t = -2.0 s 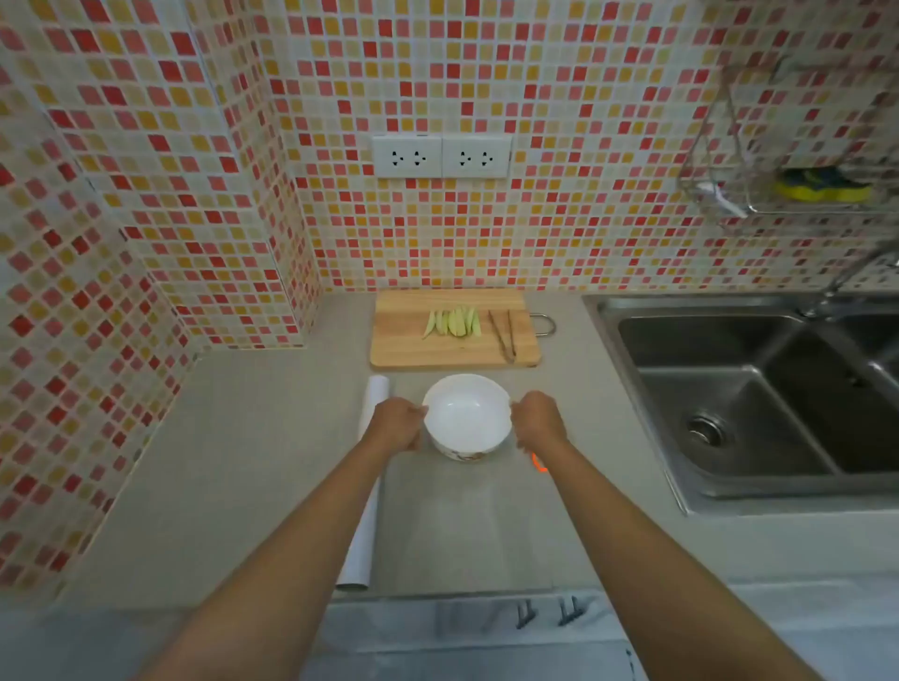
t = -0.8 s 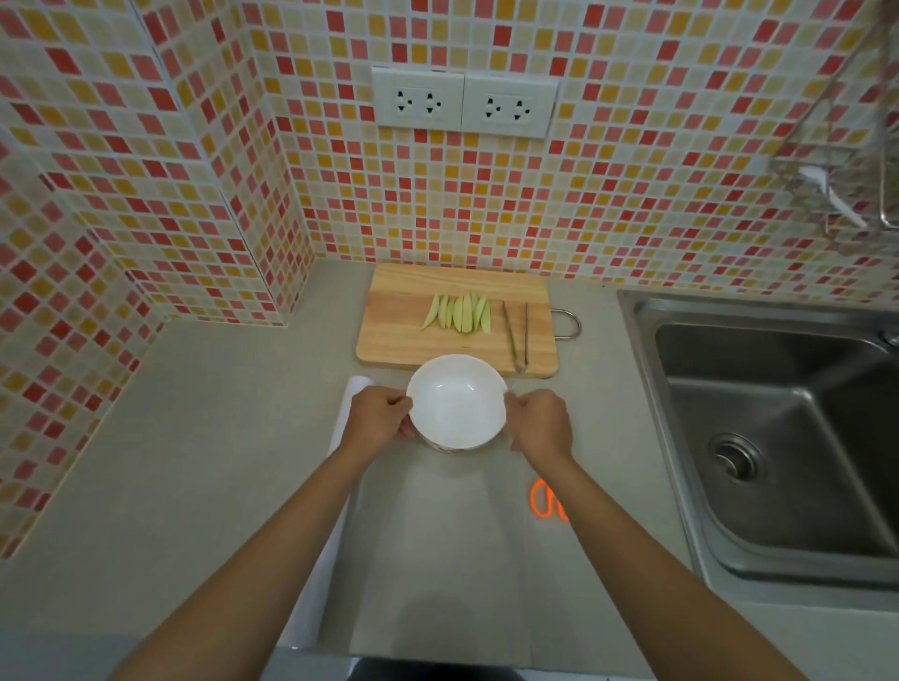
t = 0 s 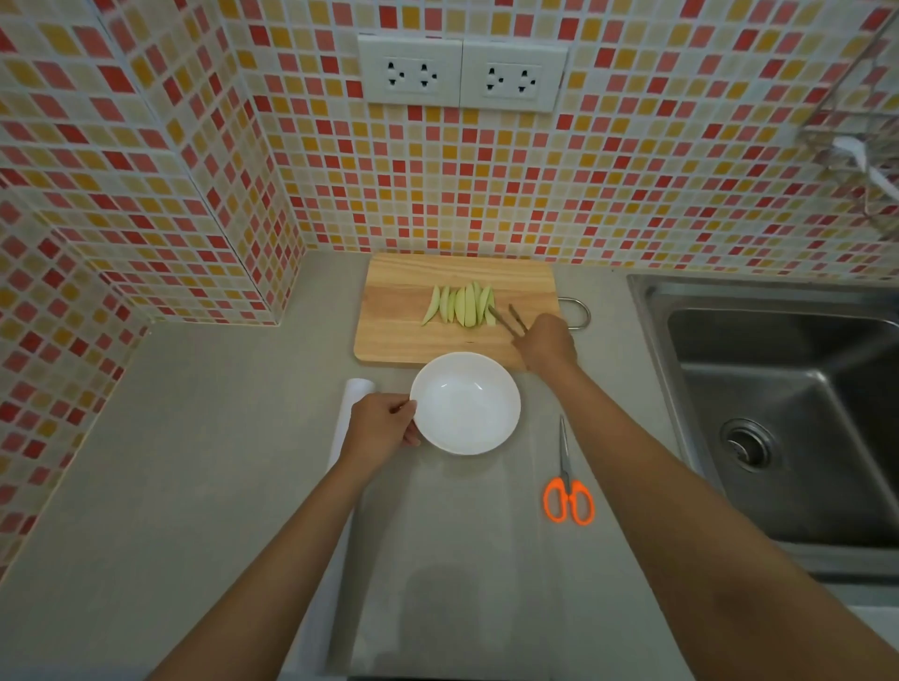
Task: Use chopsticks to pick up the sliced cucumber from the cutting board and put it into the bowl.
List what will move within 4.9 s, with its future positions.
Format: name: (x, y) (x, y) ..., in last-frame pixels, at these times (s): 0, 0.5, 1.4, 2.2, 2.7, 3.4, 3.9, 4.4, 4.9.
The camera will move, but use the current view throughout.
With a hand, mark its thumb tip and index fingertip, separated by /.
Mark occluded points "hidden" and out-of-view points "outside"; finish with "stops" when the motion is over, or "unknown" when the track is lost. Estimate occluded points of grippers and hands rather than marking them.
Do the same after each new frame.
metal tongs: (514, 324) (501, 316) (498, 321) (495, 411) (488, 325) (493, 402) (469, 316) (482, 330) (482, 355)
cucumber slice: (492, 309) (491, 305) (468, 407) stops
cucumber slice: (483, 303) (483, 303) (483, 303) (471, 381) (490, 408) stops
cucumber slice: (471, 306) (471, 306) (471, 306) (471, 306) (471, 306) (474, 373) (477, 400) stops
cucumber slice: (461, 306) (461, 306) (461, 306) (461, 306) (461, 306) (461, 306) (461, 306) (470, 302) (455, 409)
right hand: (517, 340)/(525, 346) (517, 329)/(507, 335) (507, 334)/(511, 350) (503, 426)/(512, 445) (501, 339)/(502, 346) (505, 418)/(518, 439) (479, 331)/(475, 335) (494, 346)/(498, 369) (489, 368)/(501, 394)

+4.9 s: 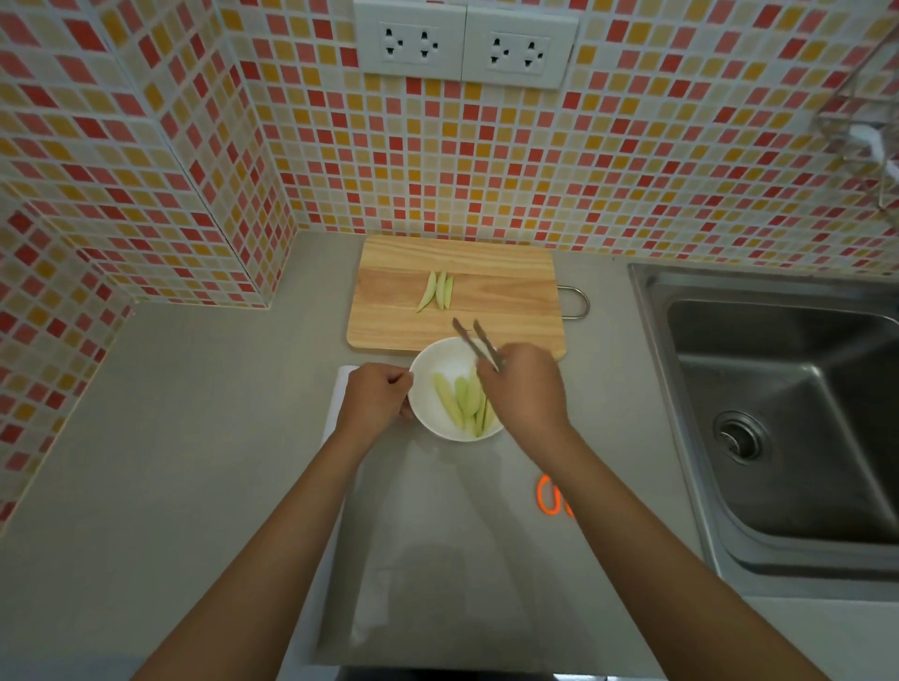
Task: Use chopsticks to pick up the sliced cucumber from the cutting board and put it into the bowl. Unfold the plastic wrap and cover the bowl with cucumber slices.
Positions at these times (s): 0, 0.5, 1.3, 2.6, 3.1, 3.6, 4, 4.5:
white bowl: (458, 389) (457, 388) (464, 388) (464, 387) (465, 386) (463, 384) (464, 392) (461, 445)
metal tongs: (479, 345) (452, 293) (482, 409) (475, 407) (533, 295) (521, 294) (521, 308) (521, 308)
cucumber slice: (444, 291) (445, 284) (469, 378) hidden hidden hidden hidden hidden
cucumber slice: (427, 291) (427, 291) (427, 291) (460, 388) hidden hidden hidden hidden
left hand: (404, 377)/(415, 392) (404, 375)/(417, 390) (404, 376)/(418, 388) (407, 375)/(425, 383) (406, 374)/(426, 380) (406, 372)/(419, 378) (407, 384)/(419, 396) (400, 423)/(416, 431)
right hand: (486, 359)/(498, 386) (468, 316)/(457, 319) (491, 422)/(499, 441) (481, 417)/(490, 431) (532, 304)/(545, 317) (522, 298)/(541, 308) (524, 396)/(516, 426) (527, 443)/(513, 473)

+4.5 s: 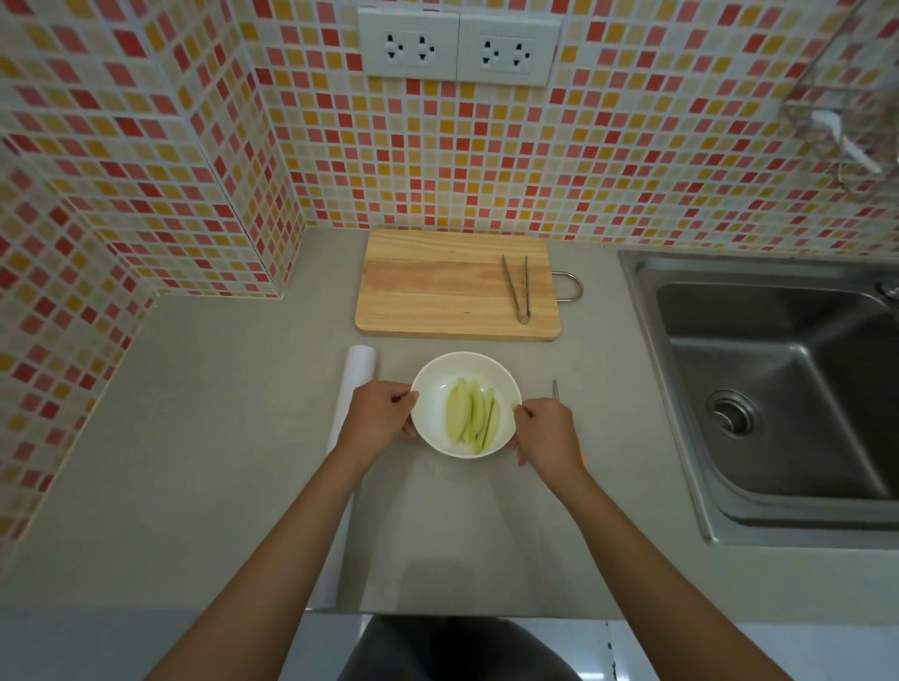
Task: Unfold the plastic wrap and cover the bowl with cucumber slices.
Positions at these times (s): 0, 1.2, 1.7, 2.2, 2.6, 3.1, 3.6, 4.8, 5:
white bowl: (465, 404) (461, 422) stops
roll of plastic wrap: (343, 475) (343, 475) (343, 464) (399, 393) (405, 401) (410, 421) (397, 439) (383, 412) (384, 409)
left hand: (408, 393)/(423, 401) (407, 410)/(418, 417) (350, 412)/(335, 450) (387, 338)/(420, 340) (402, 337)/(430, 349) (399, 358)/(424, 386) (391, 377)/(402, 415) (364, 345)/(394, 382) (362, 340)/(396, 378)
right hand: (526, 408)/(514, 435) (526, 422)/(515, 452) (528, 380)/(521, 383) (428, 306)/(420, 322) (444, 317)/(439, 314) (443, 292)/(440, 317) (438, 300)/(435, 311) (433, 330)/(425, 356) (409, 346)/(408, 384)

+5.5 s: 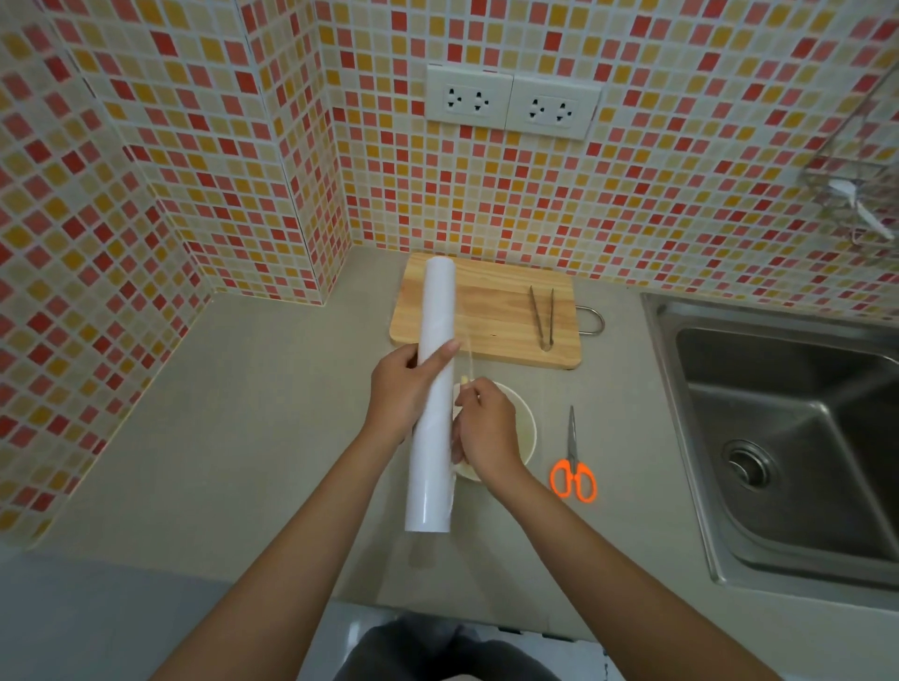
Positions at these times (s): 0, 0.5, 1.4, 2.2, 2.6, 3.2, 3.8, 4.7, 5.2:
roll of plastic wrap: (434, 396) (454, 387) (475, 400) (473, 415) (466, 407) (469, 403) (463, 383) (468, 407) (461, 415)
left hand: (452, 338)/(430, 376) (486, 341)/(469, 343) (486, 350)/(486, 364) (481, 363)/(493, 360) (468, 352)/(482, 359) (472, 349)/(482, 357) (477, 324)/(468, 359) (484, 347)/(484, 356) (479, 354)/(477, 377)
right hand: (472, 392)/(461, 408) (496, 377)/(484, 396) (533, 378)/(523, 399) (530, 326)/(524, 337) (507, 335)/(495, 375) (478, 397)/(485, 417) (524, 412)/(517, 441) (500, 373)/(501, 399) (534, 372)/(522, 392)

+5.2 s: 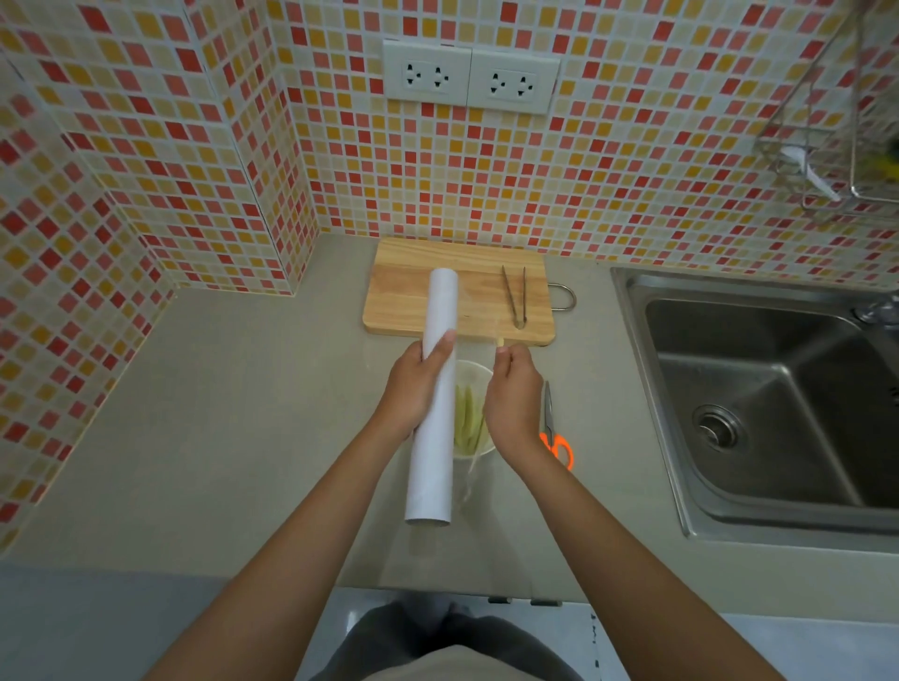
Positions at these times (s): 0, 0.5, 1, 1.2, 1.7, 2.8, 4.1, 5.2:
roll of plastic wrap: (437, 395) (428, 395) (417, 393) (417, 394) (401, 395) (385, 404) (379, 411) (374, 411)
left hand: (451, 333)/(451, 356) (435, 344)/(443, 355) (438, 344)/(430, 350) (443, 360)/(426, 344) (430, 366)/(402, 350) (393, 364)/(397, 354) (393, 372)/(392, 371) (377, 368)/(385, 369)
right hand: (506, 348)/(495, 369) (525, 356)/(518, 379) (534, 359)/(529, 382) (539, 361)/(532, 385) (543, 369)/(538, 393) (550, 382)/(544, 403) (535, 391)/(538, 402) (538, 384)/(527, 408)

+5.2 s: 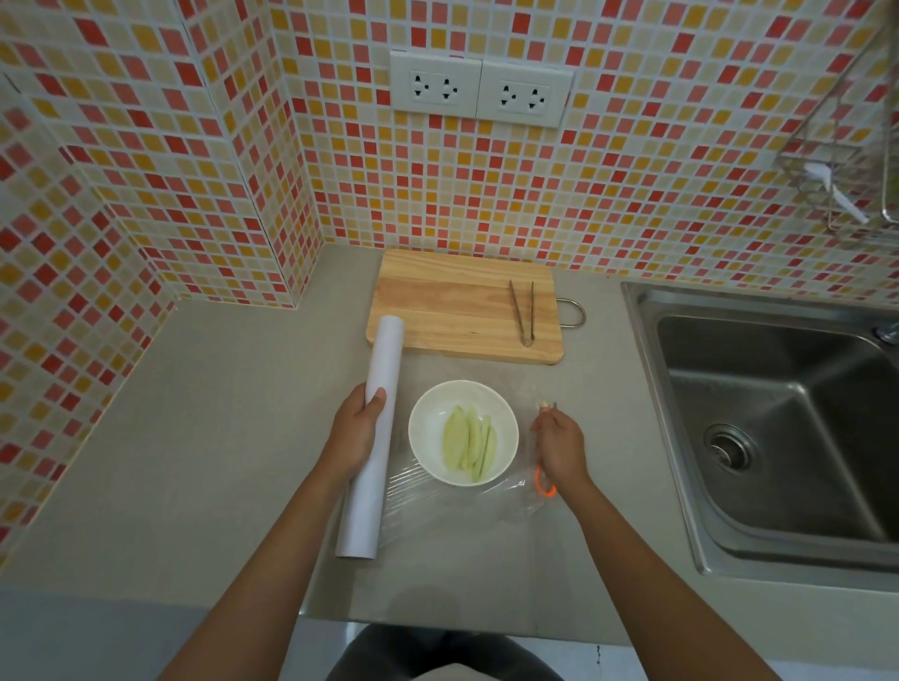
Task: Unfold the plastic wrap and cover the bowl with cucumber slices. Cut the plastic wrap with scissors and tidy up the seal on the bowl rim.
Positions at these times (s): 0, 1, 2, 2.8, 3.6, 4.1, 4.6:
left hand: (379, 389)/(387, 389) (381, 391)/(389, 394) (379, 393)/(379, 412) (373, 394)/(376, 417) (366, 396)/(377, 402) (366, 392)/(376, 396) (370, 389)/(377, 409)
right hand: (545, 407)/(534, 432) (491, 395)/(484, 380) (497, 392)/(479, 383) (499, 400)/(481, 405) (505, 401)/(504, 382) (553, 450)/(568, 461) (557, 475)/(567, 473)

